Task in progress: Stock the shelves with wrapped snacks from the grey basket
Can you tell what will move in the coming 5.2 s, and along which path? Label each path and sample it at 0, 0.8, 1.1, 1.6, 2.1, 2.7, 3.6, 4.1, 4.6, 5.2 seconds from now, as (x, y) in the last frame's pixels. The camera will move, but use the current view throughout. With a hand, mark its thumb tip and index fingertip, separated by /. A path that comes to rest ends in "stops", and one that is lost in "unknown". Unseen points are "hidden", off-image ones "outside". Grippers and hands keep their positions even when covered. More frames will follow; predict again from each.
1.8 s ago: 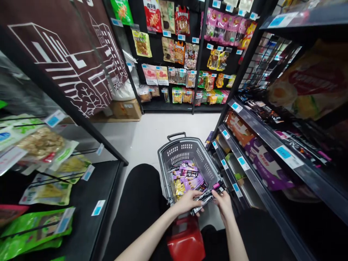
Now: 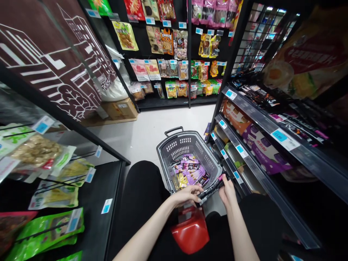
bunch of black and purple snack sachets: (211, 190) (209, 192) (211, 191) (211, 191) (212, 193) (211, 194) (197, 180) (198, 181) hidden hidden
bunch of black and purple snack sachets: hidden hidden hidden hidden hidden hidden (308, 116) (318, 121) (213, 172) (203, 182)
left hand: (201, 200)/(203, 196) (211, 209)/(206, 206) (212, 212)/(208, 205) (215, 210)/(215, 202) (212, 216)/(217, 213) (207, 210)/(212, 207) (191, 186)/(192, 184) (191, 188)/(193, 184) (189, 180)/(194, 164) (197, 182)/(195, 177)
right hand: (222, 175)/(221, 177) (214, 176)/(211, 177) (219, 173)/(214, 174) (213, 179)/(208, 178) (218, 174)/(212, 174) (222, 173)/(217, 174) (312, 128)/(322, 124) (342, 127)/(345, 125) (234, 171)/(232, 164) (218, 183)/(217, 179)

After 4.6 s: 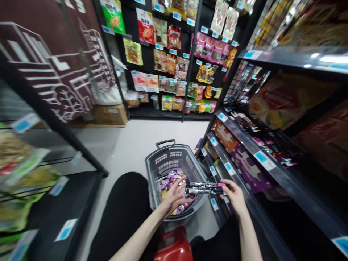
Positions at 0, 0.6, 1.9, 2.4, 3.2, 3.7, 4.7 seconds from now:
bunch of black and purple snack sachets: (206, 188) (195, 199) (202, 213) (201, 219) (201, 209) (203, 215) (201, 202)
left hand: (183, 195)/(187, 179) (188, 199)/(187, 194) (198, 233)/(199, 229) (196, 215)/(201, 232) (202, 219)/(197, 221) (198, 216)/(200, 232) (194, 212)/(193, 213)
right hand: (225, 187)/(223, 181) (208, 201)/(208, 197) (209, 193)/(208, 193) (215, 195)/(212, 194) (211, 191)/(207, 191) (218, 193)/(211, 190) (216, 190)/(214, 188)

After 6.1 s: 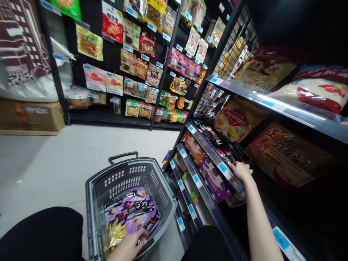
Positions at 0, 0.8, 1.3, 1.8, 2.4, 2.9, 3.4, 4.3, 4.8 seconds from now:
bunch of black and purple snack sachets: (228, 157) (152, 257) (158, 239) (162, 249) (166, 259) (167, 242) (169, 245) (165, 250) (166, 255)
left hand: (144, 239)/(148, 239) outside (156, 251)/(158, 250) outside outside outside outside outside (159, 260)/outside
right hand: (230, 164)/(232, 165) (173, 242)/(164, 240) (156, 243)/(158, 237) (173, 227)/(171, 226) (187, 226)/(178, 223) (168, 231)/(167, 227) (187, 219)/(181, 219) (166, 234)/(166, 229) (186, 221)/(181, 222)

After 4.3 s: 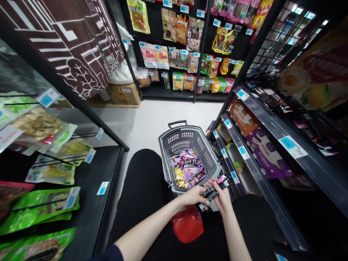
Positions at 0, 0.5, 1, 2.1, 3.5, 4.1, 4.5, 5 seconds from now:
bunch of black and purple snack sachets: (213, 191) (214, 195) (214, 187) (199, 171) hidden hidden hidden hidden
bunch of black and purple snack sachets: hidden hidden hidden (324, 125) (203, 190) (209, 183) (209, 183) (206, 194)
left hand: (212, 205)/(210, 201) (210, 196)/(211, 209) (212, 194)/(206, 193) (196, 168)/(195, 170) (205, 193)/(208, 178) (205, 189)/(206, 180) (205, 185)/(207, 185) (208, 195)/(204, 196)
right hand: (214, 182)/(213, 178) (232, 178)/(226, 177) (213, 181)/(213, 175) (294, 139)/(292, 137) (218, 182)/(219, 175) (215, 181)/(216, 174) (215, 181)/(216, 181) (218, 179)/(221, 175)

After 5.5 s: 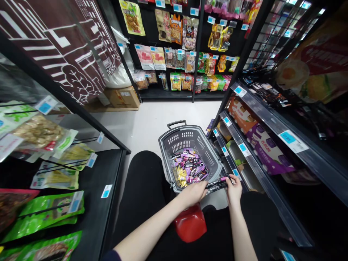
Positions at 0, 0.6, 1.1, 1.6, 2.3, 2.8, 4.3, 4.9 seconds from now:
bunch of black and purple snack sachets: (215, 186) (215, 192) (215, 184) (216, 195) (212, 188) (215, 187) (212, 179) (213, 179)
left hand: (206, 191)/(208, 187) (212, 195)/(213, 195) (212, 202)/(215, 191) (207, 216)/(213, 208) (209, 201)/(206, 197) (212, 206)/(207, 202) (202, 183)/(203, 174) (201, 181)/(201, 173)
right hand: (227, 177)/(229, 175) (227, 176)/(228, 171) (211, 180)/(209, 180) (226, 174)/(225, 176) (211, 180)/(209, 177) (223, 173)/(217, 174) (230, 175)/(230, 171) (231, 175)/(231, 171)

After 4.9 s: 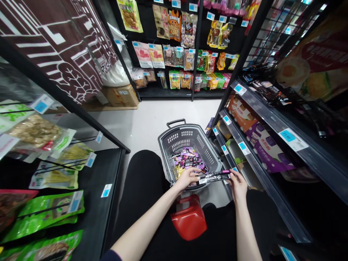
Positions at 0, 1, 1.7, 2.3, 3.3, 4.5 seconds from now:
bunch of black and purple snack sachets: (213, 178) (207, 168) hidden hidden hidden hidden
bunch of black and purple snack sachets: hidden (333, 112) (256, 151) (206, 177) (208, 192) (209, 182)
right hand: (231, 174)/(231, 170) (275, 128)/(271, 127) unknown

